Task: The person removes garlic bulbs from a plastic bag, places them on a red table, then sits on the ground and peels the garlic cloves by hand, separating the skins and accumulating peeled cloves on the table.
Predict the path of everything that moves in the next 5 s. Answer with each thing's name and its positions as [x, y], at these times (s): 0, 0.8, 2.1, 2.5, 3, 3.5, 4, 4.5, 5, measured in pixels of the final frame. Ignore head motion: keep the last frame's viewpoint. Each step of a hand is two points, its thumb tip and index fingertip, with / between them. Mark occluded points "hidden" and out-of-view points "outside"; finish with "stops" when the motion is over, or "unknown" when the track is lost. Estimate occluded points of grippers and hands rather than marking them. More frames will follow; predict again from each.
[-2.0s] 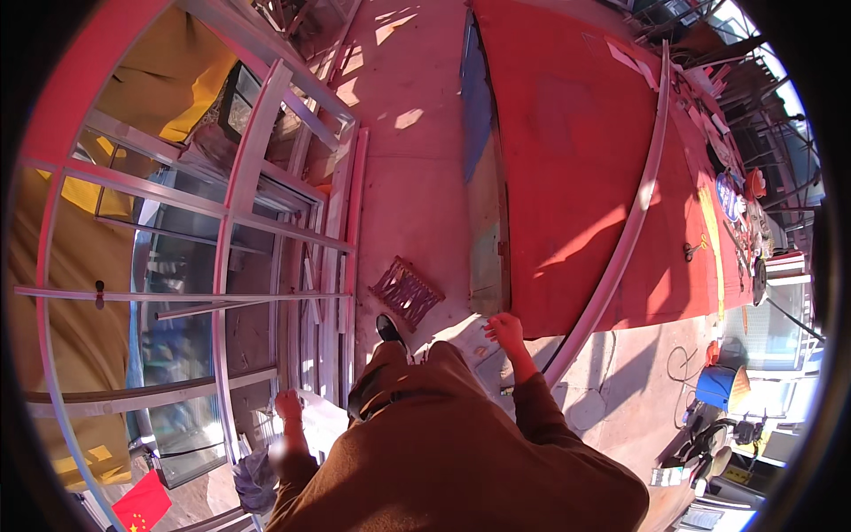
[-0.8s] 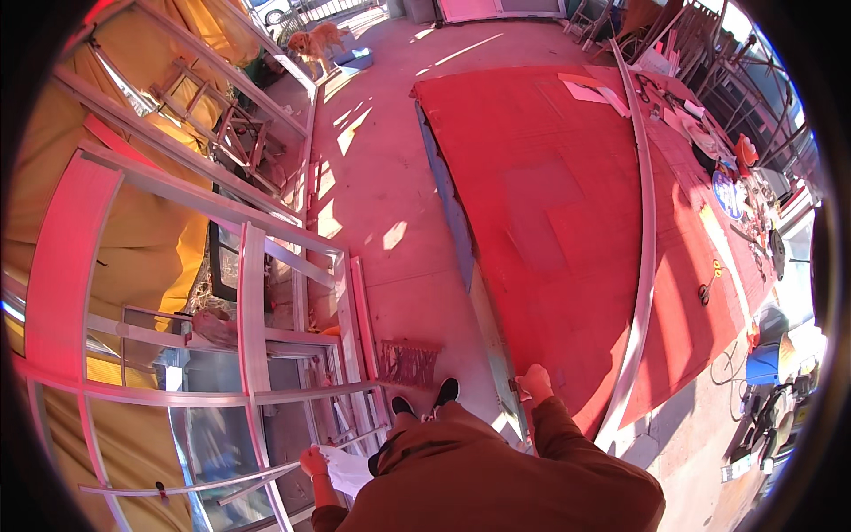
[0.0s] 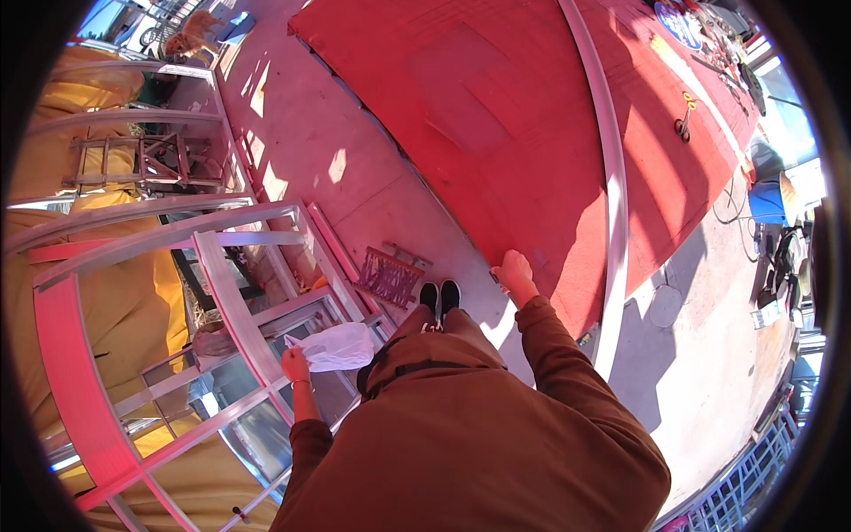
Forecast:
white plastic bag: [335, 347] [344, 239] [530, 169] [529, 199] [547, 193] [554, 201] [542, 201] [546, 201] [553, 202]
long white metal strip: [614, 166] [614, 166] [614, 166] [614, 166] [614, 166] [602, 153] [594, 143] [595, 141] [594, 98]
left hand: [296, 344]/[300, 349] [315, 178]/[323, 173] [520, 185]/[528, 186] [497, 196]/[519, 182] [519, 182]/[528, 168] [526, 219]/[560, 183] [522, 235]/[558, 194] [535, 241]/[564, 204] [550, 246]/[571, 208]
right hand: [493, 269]/[505, 271] [490, 267]/[499, 263] [540, 208]/[545, 200] [545, 227]/[562, 214] [555, 222]/[570, 213] [588, 297]/[611, 299] [593, 317]/[614, 311] [596, 310]/[613, 306] [602, 248]/[622, 248]

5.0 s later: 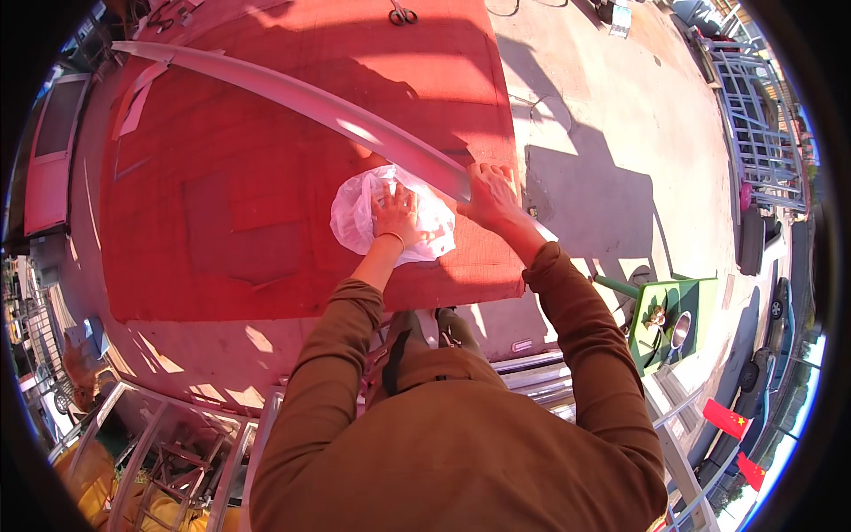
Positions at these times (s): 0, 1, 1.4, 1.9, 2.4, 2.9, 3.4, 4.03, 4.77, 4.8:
white plastic bag: [391, 214] [381, 232] stops
long white metal strip: [316, 104] [233, 140] stops
left hand: [430, 236]/[408, 191] [436, 266]/[424, 255] [615, 258]/[616, 256] [652, 188]/[648, 186] [634, 101]/[627, 99] [589, 21]/[585, 16] outside outside outside outside
right hand: [461, 201]/[474, 179] [591, 287]/[590, 285] [594, 199]/[592, 203] [585, 152]/[583, 154] [553, 108]/[554, 111] [527, 10]/[520, 14] outside outside outside outside

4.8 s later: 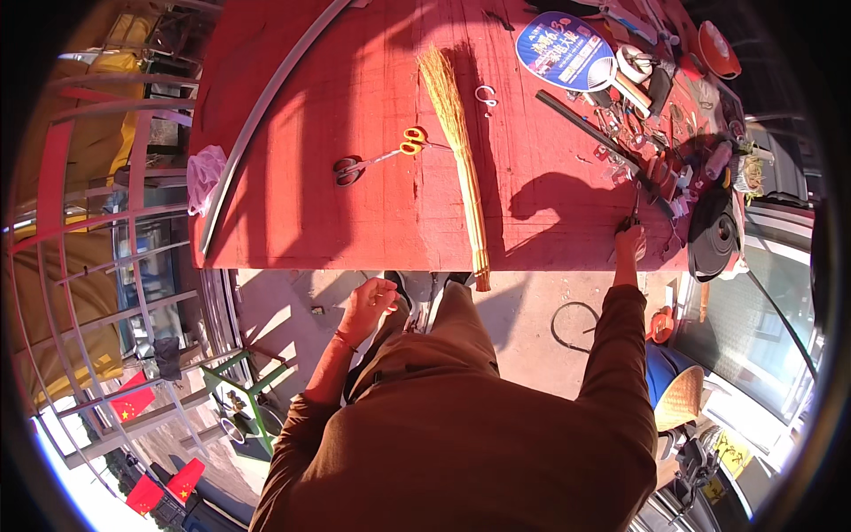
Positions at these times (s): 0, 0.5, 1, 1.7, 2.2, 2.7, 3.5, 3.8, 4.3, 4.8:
large black scissors: [633, 219] [503, 210] [289, 245] [275, 214] hidden hidden hidden hidden [255, 240] [255, 240]
small black scissors: [621, 231] [488, 231] [283, 259] [231, 233] stops
garlic bulb: hidden hidden hidden [235, 401] [235, 401] [235, 401] [236, 401] [250, 407] [235, 388] [217, 325]
left hand: [390, 293]/[393, 288] [340, 313]/[346, 308] [298, 364]/[301, 361] [332, 385]/[335, 384] [275, 388]/[278, 387] [263, 399]/[265, 400] [250, 400]/[246, 406] [253, 404]/[250, 407] [255, 407]/[256, 411] [243, 412]/[246, 416]
right hand: [626, 216]/[633, 230] [503, 211]/[510, 210] [306, 230]/[309, 231] [286, 194]/[285, 194] [278, 236]/[284, 233] [210, 303]/[214, 302] [238, 395]/[235, 396] [249, 403]/[248, 400] [236, 389]/[235, 387] [217, 326]/[217, 319]

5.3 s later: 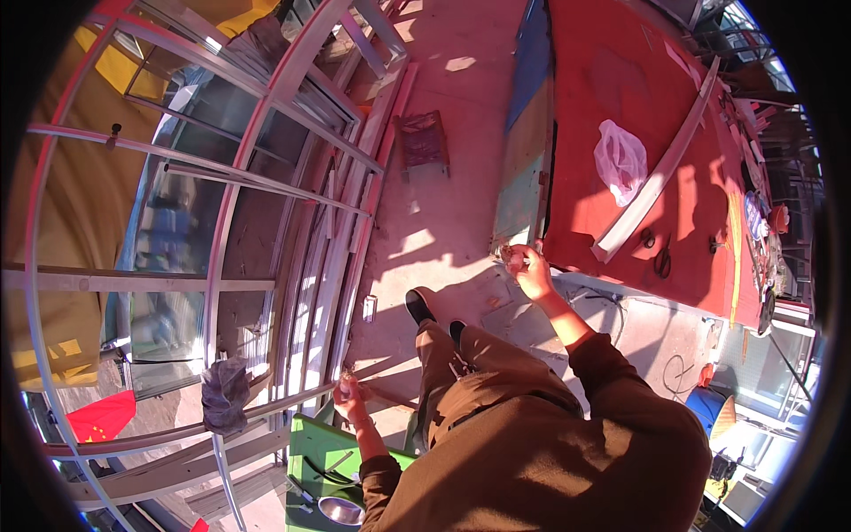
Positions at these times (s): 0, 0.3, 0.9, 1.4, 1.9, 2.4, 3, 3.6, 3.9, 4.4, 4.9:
garlic bulb: [516, 259] [551, 241] [570, 187] [580, 135] [587, 118] stops
bunch of three garlic bulbs: [346, 387] [360, 256] [521, 129] [601, 111] [609, 109] stops
black smartphone: hidden hidden hidden hidden hidden hidden hidden hidden [505, 26] [575, 50] [582, 72]
left hand: [351, 380]/[345, 382] [367, 251]/[363, 247] [525, 141]/[520, 128] [593, 125]/[604, 115] [596, 104]/[604, 103] [442, 58]/[448, 62] [472, 53]/[485, 54] [479, 51]/[494, 64] [470, 16]/[474, 18] [552, 30]/[550, 31] [533, 61]/[527, 62]
right hand: [511, 264]/[513, 251] [539, 247]/[548, 232] [563, 184]/[570, 185] [574, 135]/[577, 138] [569, 122]/[590, 129] [528, 168]/[534, 175] [513, 184]/[513, 191] [513, 172]/[512, 179] [501, 186]/[498, 193] [469, 183]/[465, 190] [432, 139]/[435, 155]

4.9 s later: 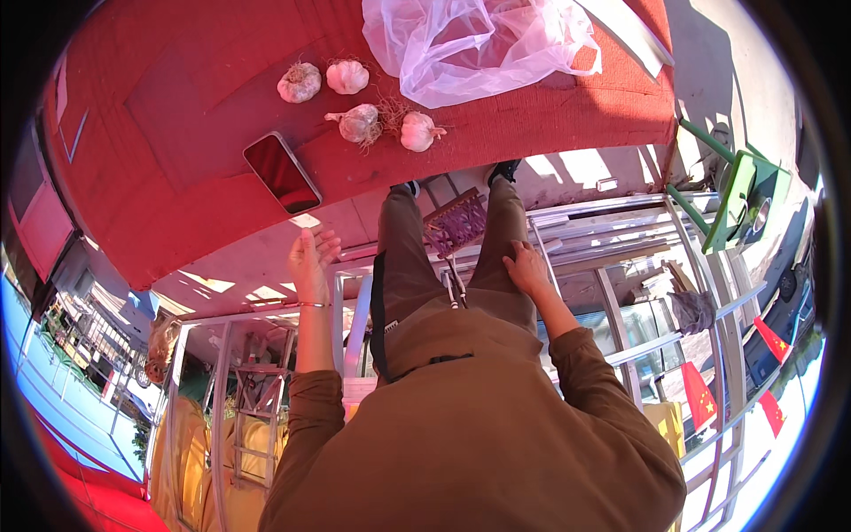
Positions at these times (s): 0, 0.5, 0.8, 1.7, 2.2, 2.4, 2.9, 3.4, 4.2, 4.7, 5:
garlic bulb: [419, 130] [419, 130] [419, 130] [419, 130] [419, 130] [419, 130] [426, 151] [457, 187] [454, 175] [453, 159] [454, 153]
small folding stool with purple woven seat: [455, 223] [455, 225] [450, 226] [433, 194] [453, 191] stops
left hand: [317, 231]/[323, 232] [389, 227]/[378, 204] [372, 197]/[370, 186] [379, 163]/[378, 158] [396, 180]/[398, 173] [414, 186]/[416, 180] [429, 197]/[432, 187] [463, 192]/[456, 174] [462, 180]/[456, 164] [460, 164]/[450, 150] [464, 161]/[455, 148]
right hand: [505, 259]/[514, 243] [460, 187]/[462, 181] [432, 207]/[433, 205] [443, 195]/[440, 194] [442, 169]/[439, 157] [465, 167]/[466, 159] [416, 160]/[426, 137] [460, 191]/[458, 173] [462, 172]/[463, 173] [462, 149]/[463, 152] [469, 136]/[469, 140]

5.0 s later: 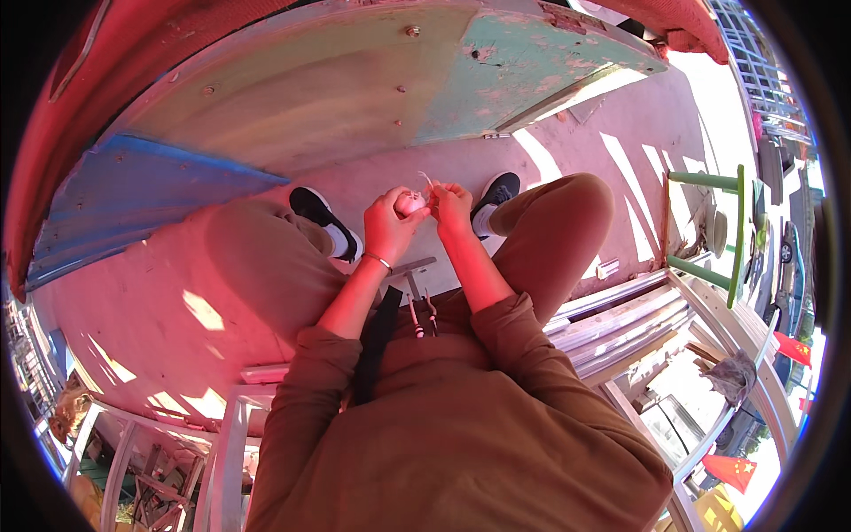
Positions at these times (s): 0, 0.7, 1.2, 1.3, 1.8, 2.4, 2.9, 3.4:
garlic bulb: [410, 205] [400, 197] [393, 204] [393, 205] [402, 198] [416, 188] [426, 186] [433, 171]
left hand: [424, 213]/[411, 193] [414, 209]/[406, 175] [409, 211]/[395, 190] [407, 209]/[393, 192] [417, 209]/[405, 182] [430, 199]/[410, 179] [433, 189]/[416, 174] [416, 203]/[396, 181]
right hand: [433, 181]/[433, 187] [414, 184]/[413, 180] [408, 202]/[407, 193] [407, 202]/[406, 194] [426, 188]/[427, 190] [433, 182]/[426, 179] [434, 173]/[430, 170] [443, 164]/[439, 158]

